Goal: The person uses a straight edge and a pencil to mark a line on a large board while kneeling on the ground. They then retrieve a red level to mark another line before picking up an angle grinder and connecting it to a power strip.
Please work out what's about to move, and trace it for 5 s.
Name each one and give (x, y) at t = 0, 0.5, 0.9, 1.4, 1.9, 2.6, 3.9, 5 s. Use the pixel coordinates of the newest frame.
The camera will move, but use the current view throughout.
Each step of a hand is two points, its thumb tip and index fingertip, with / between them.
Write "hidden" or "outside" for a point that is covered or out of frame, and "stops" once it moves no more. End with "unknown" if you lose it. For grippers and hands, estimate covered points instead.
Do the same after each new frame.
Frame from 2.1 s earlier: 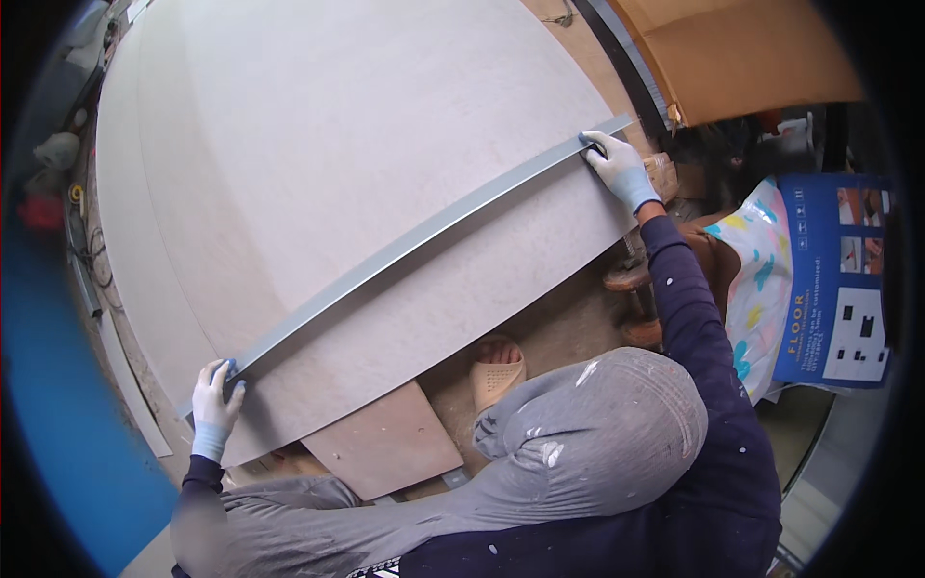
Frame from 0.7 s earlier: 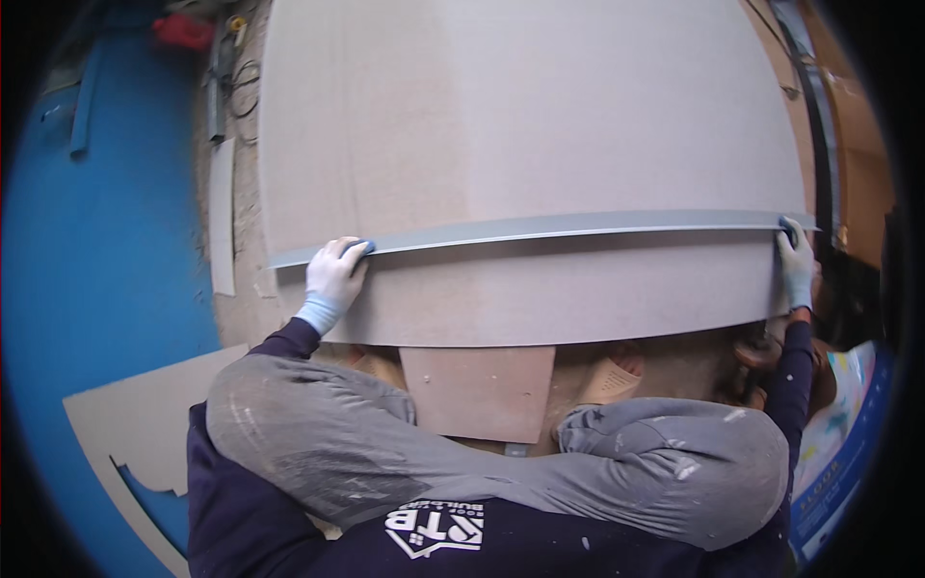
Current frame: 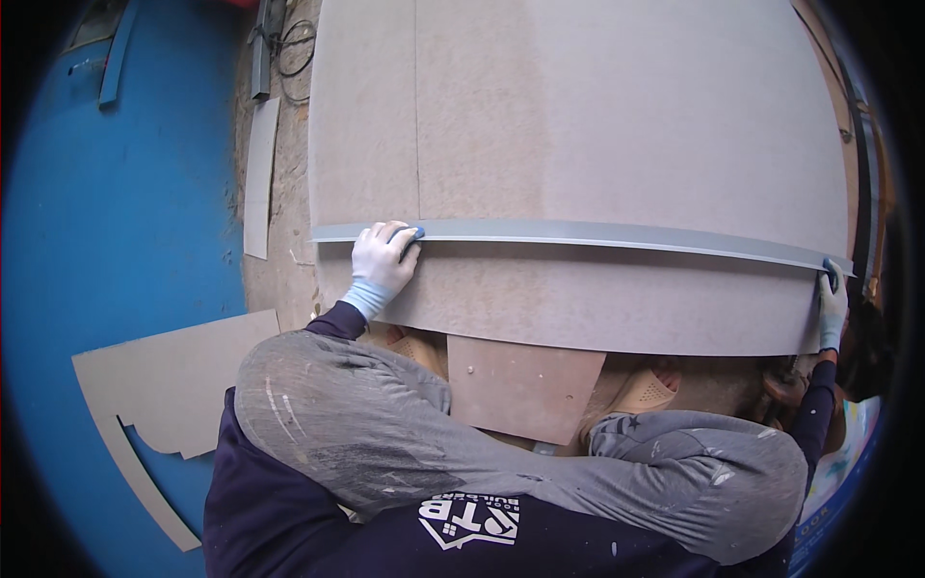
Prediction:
long metal angle straight edge: (607, 234) (606, 233) (602, 233) (631, 237) (686, 243) (702, 245) (634, 240) (626, 244)
left hand: (415, 248)/(414, 233) (416, 247)/(414, 232) (417, 246)/(415, 233) (431, 247)/(428, 228) (449, 256)/(442, 229) (450, 248)/(447, 225) (477, 246)/(479, 230) (519, 253)/(536, 234)

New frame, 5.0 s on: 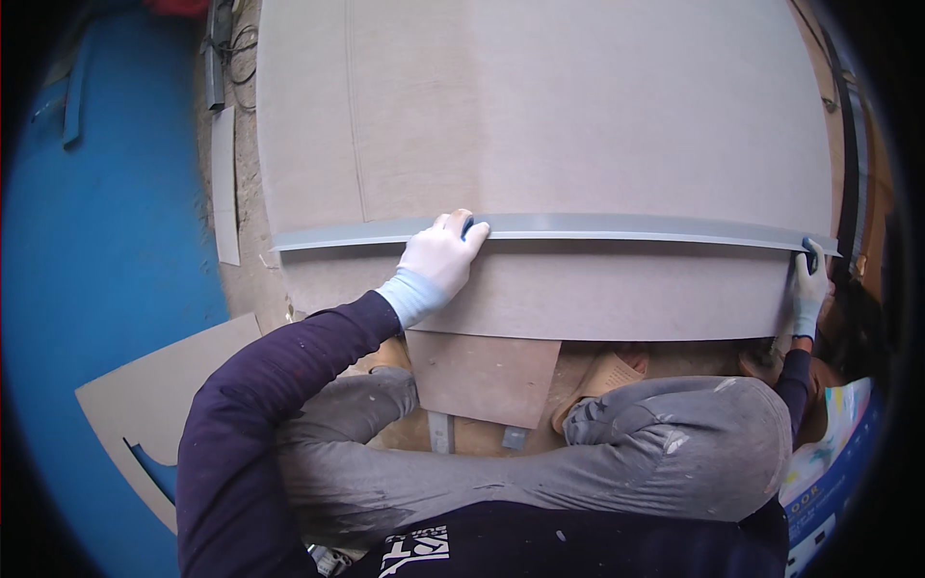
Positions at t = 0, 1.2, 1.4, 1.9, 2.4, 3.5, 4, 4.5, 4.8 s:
long metal angle straight edge: (578, 227) (632, 225) (632, 225) (633, 224) (548, 222) (520, 221) (523, 224) (520, 226) (525, 220)
orange pencil: hidden hidden hidden hidden (507, 174) (363, 193) (373, 214) (364, 219) (392, 210)
left hand: (461, 248)/(477, 227) (466, 245)/(483, 226) (466, 244)/(483, 225) (458, 248)/(479, 226) (474, 248)/(490, 228) (487, 244)/(492, 231) stops
right hand: (803, 253)/(808, 239) (800, 253)/(807, 240) (801, 253)/(808, 239) (817, 251)/(822, 237) (523, 137)/(520, 158) (383, 184)/(369, 181) (386, 204)/(384, 202) (371, 213)/(374, 205) (396, 194)/(395, 195)

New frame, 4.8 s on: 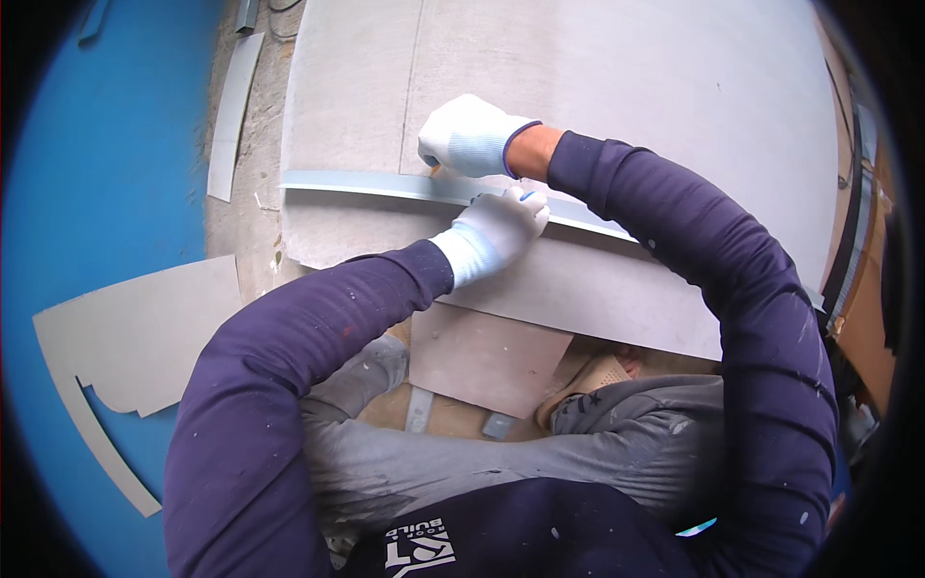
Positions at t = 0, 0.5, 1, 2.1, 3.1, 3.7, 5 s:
long metal angle straight edge: (564, 211) (567, 214) (577, 216) (623, 227) (635, 230) (638, 229) (591, 174)
orange pencil: (435, 169) (519, 184) (609, 201) (747, 250) (797, 276) (823, 295) (729, 156)
left hand: (522, 226)/(531, 213) (509, 226)/(527, 210) (505, 224)/(529, 209) (499, 217)/(520, 203) (494, 215)/(520, 202) (501, 216)/(522, 204) (493, 164)/(511, 156)
right hand: (444, 154)/(442, 155) (535, 160)/(526, 166) (627, 184)/(624, 189) (765, 245)/(758, 243) (812, 275)/(804, 271) (835, 292)/(832, 287) (727, 168)/(739, 167)

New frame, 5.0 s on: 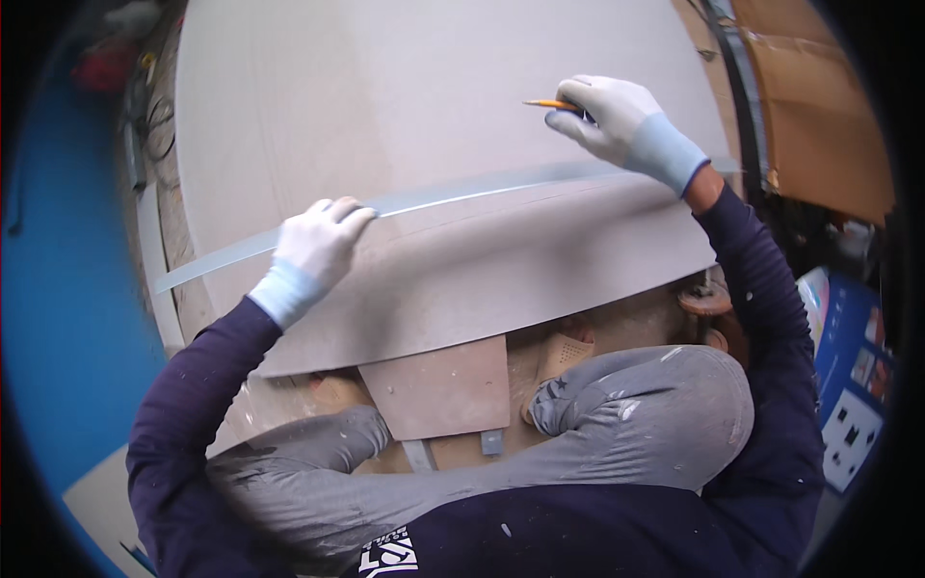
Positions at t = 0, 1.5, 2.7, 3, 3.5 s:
long metal angle straight edge: (441, 194) hidden outside outside outside
orange pencil: (554, 104) hidden outside outside outside

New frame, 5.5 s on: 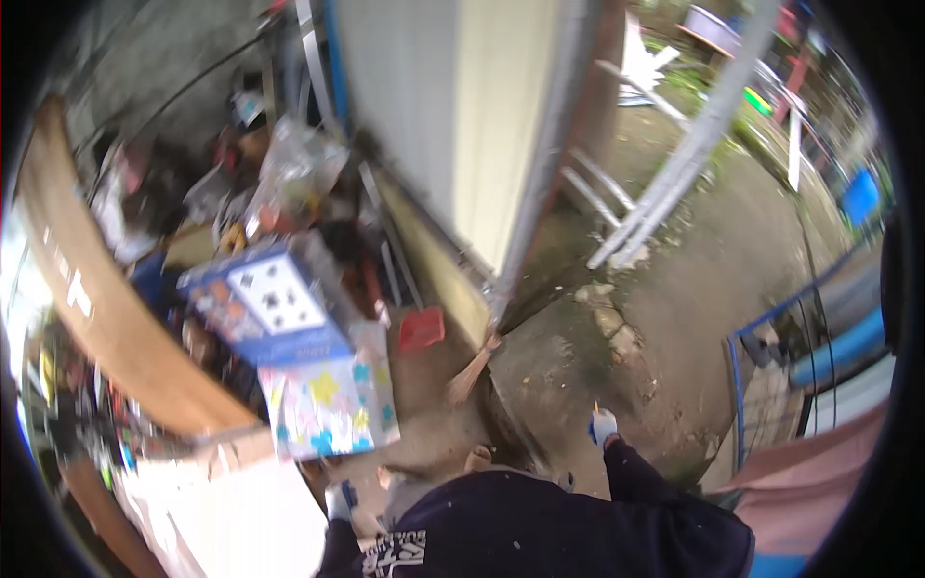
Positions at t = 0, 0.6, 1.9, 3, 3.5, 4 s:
orange pencil: (597, 409) (434, 425) (306, 422) (268, 535) (279, 534) (308, 568)
left hand: (344, 479)/(347, 480) (389, 558)/(393, 558) (409, 575)/(408, 573) outside outside outside
right hand: (590, 414)/(588, 417) (436, 430)/(438, 432) (312, 422)/(314, 423) (272, 534)/(276, 535) (283, 533)/(284, 534) (314, 570)/(315, 567)

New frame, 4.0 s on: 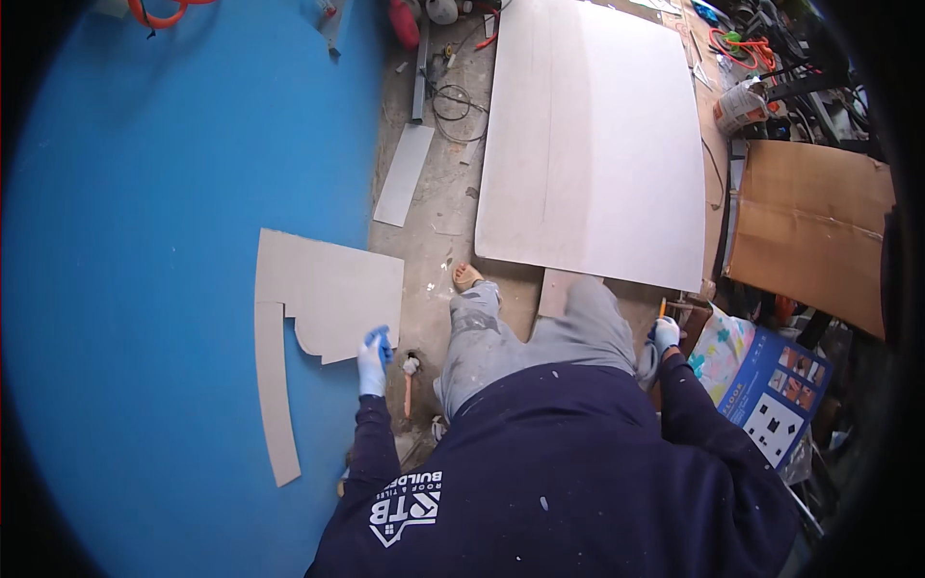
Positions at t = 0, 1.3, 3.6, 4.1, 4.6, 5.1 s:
orange pencil: (662, 308) (341, 157) hidden (334, 325) (325, 256) (284, 196)
red and black tape measure: hidden hidden hidden hidden (325, 352) (305, 218)
left hand: (384, 336)/(388, 331) (307, 308)/(316, 301) (387, 360)/(379, 357) (394, 407)/(391, 408) (303, 353)/(326, 325) (297, 209)/(315, 193)
right hand: (657, 317)/(656, 314) (339, 160)/(343, 164) unknown

